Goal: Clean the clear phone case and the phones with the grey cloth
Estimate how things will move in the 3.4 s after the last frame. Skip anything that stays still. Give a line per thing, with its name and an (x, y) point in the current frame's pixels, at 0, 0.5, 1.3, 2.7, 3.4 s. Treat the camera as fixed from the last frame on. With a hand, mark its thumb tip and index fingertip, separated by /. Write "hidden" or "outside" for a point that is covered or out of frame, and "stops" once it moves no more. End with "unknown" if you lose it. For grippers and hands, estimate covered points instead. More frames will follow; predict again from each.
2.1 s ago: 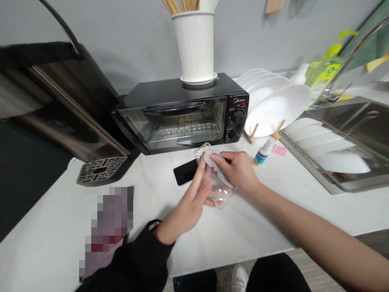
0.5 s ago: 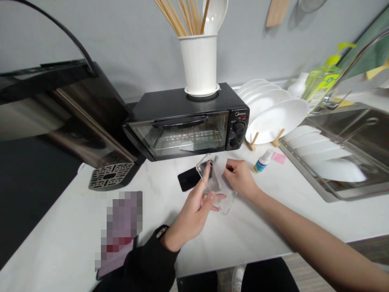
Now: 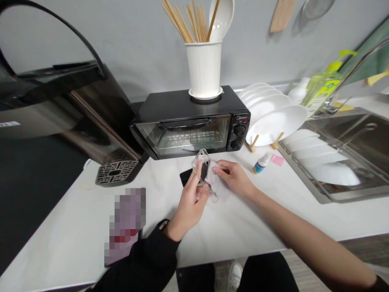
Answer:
clear phone case: (206, 176) (213, 179) (220, 185) (210, 172) (220, 185)
left hand: (211, 185)/(202, 161) (215, 187)/(209, 165) (218, 189)/(214, 169) (210, 177)/(196, 157) (216, 185)/(205, 163)
right hand: (212, 168)/(218, 176) (216, 165)/(221, 175) (217, 163)/(223, 175) (214, 168)/(216, 175) (217, 161)/(219, 169)

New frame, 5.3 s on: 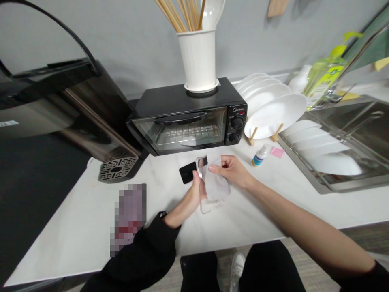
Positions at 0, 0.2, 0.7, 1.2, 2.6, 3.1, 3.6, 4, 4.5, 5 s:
clear phone case: (210, 184) (209, 184) (209, 182) (208, 177) (199, 184) (218, 209) (223, 213) (221, 199) (221, 207) (220, 211)
grey cloth: (216, 179) (214, 175) (217, 177) (212, 173) (203, 191) (223, 189) (223, 201) (275, 202) (211, 217) (221, 211)
left hand: (194, 167)/(213, 159) (195, 166)/(219, 165) (195, 165)/(216, 164) (192, 164)/(213, 163) (191, 176)/(201, 164) (204, 196)/(213, 181) (215, 199)/(224, 182) (237, 212)/(233, 185) (211, 227)/(200, 191) (216, 228)/(201, 186)
right hand: (209, 167)/(209, 169) (211, 165)/(211, 168) (211, 167)/(212, 165) (212, 161)/(216, 171) (194, 214)/(190, 181) (209, 213)/(216, 184) (206, 219)/(211, 183) (293, 198)/(267, 181) (210, 250)/(204, 221) (219, 249)/(211, 228)

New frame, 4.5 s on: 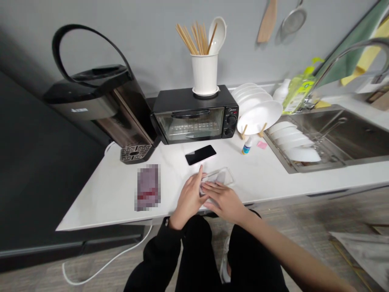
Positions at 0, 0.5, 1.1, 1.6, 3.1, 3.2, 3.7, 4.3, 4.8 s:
clear phone case: (217, 178) (216, 182) (218, 183) (219, 184) (219, 183) (219, 181) (217, 176) (225, 178) (226, 178)
grey cloth: (210, 185) (217, 181) (211, 185) (213, 185) (213, 182) (216, 180) (259, 175) (218, 182) (215, 183)
left hand: (209, 193)/(203, 167) (213, 195)/(204, 163) (214, 196)/(207, 164) (215, 197)/(208, 164) (216, 195)/(209, 165) (216, 196)/(209, 165) (207, 177)/(208, 186) (219, 190)/(215, 173) (216, 190)/(209, 165)
right hand: (208, 205)/(204, 188) (215, 203)/(210, 193) (213, 205)/(207, 189) (216, 208)/(209, 194) (216, 203)/(207, 193) (219, 198)/(210, 187) (269, 169)/(260, 171) (217, 196)/(211, 183) (215, 205)/(209, 184)

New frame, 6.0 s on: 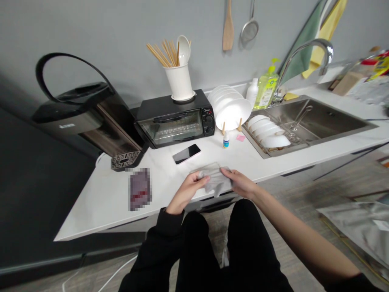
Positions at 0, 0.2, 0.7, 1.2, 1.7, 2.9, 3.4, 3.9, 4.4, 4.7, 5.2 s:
grey cloth: (217, 181) (214, 184) (206, 175) (198, 173) (201, 176) (205, 173) (217, 173) (213, 172) (203, 176) (213, 171) (208, 175)
left hand: (213, 178)/(214, 176) (202, 174)/(204, 177) (196, 170)/(199, 165) (199, 186)/(189, 161) (198, 188)/(191, 161) (199, 185)/(194, 162) stops
right hand: (220, 169)/(216, 179) (221, 170)/(219, 179) (216, 168)/(216, 173) (195, 191)/(193, 175) (203, 193)/(197, 183) (209, 187)/(204, 175) (217, 188)/(209, 180) (215, 190)/(206, 180) (204, 192)/(195, 184) (209, 187)/(201, 179) (205, 189)/(198, 183)

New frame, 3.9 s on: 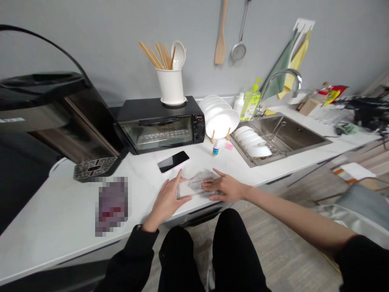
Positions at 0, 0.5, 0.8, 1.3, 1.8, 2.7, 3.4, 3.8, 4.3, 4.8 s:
grey cloth: (204, 182) (192, 185) (204, 180) (198, 185) (188, 181) (206, 167) (192, 137) (176, 161) (176, 161) (176, 164)
pink phone with black screen: (173, 161) (173, 161) (173, 161) (173, 161) (173, 161) (174, 160) (180, 153) (176, 156) (178, 159) (180, 160)
left hand: (189, 195)/(182, 168) (188, 196)/(183, 169) (190, 197)/(182, 169) (191, 196)/(184, 168) (190, 195)/(185, 169) (176, 169)/(163, 154) (176, 147)/(185, 150) (171, 148)/(182, 147) (172, 152)/(183, 151) unknown
right hand: (205, 201)/(196, 190) (193, 205)/(184, 195) (198, 198)/(190, 190) (195, 201)/(187, 194) (189, 201)/(180, 194) (209, 165)/(205, 164) (194, 146)/(188, 141) (180, 169)/(173, 167) (180, 171)/(172, 166) (180, 175)/(171, 167)

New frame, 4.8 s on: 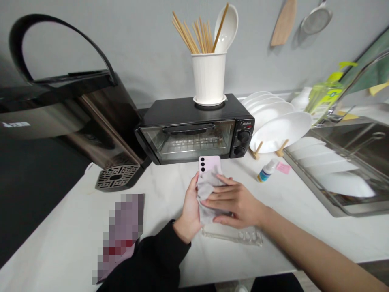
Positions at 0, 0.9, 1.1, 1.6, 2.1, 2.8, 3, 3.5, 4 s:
grey cloth: (210, 197) (217, 178) (216, 192) (217, 184) (220, 184) (211, 197) (221, 165) (209, 177) (202, 194)
pink phone with black screen: (213, 185) (218, 190) (206, 179) (207, 180) (211, 182) (211, 183) (219, 188) (218, 189) (207, 181)
right hand: (215, 219)/(202, 200) (218, 210)/(206, 179) (223, 215)/(208, 198) (222, 203)/(211, 193) (222, 194)/(211, 182) (220, 222)/(207, 210) (218, 198)/(209, 175) (216, 205)/(204, 185) (214, 218)/(200, 201)

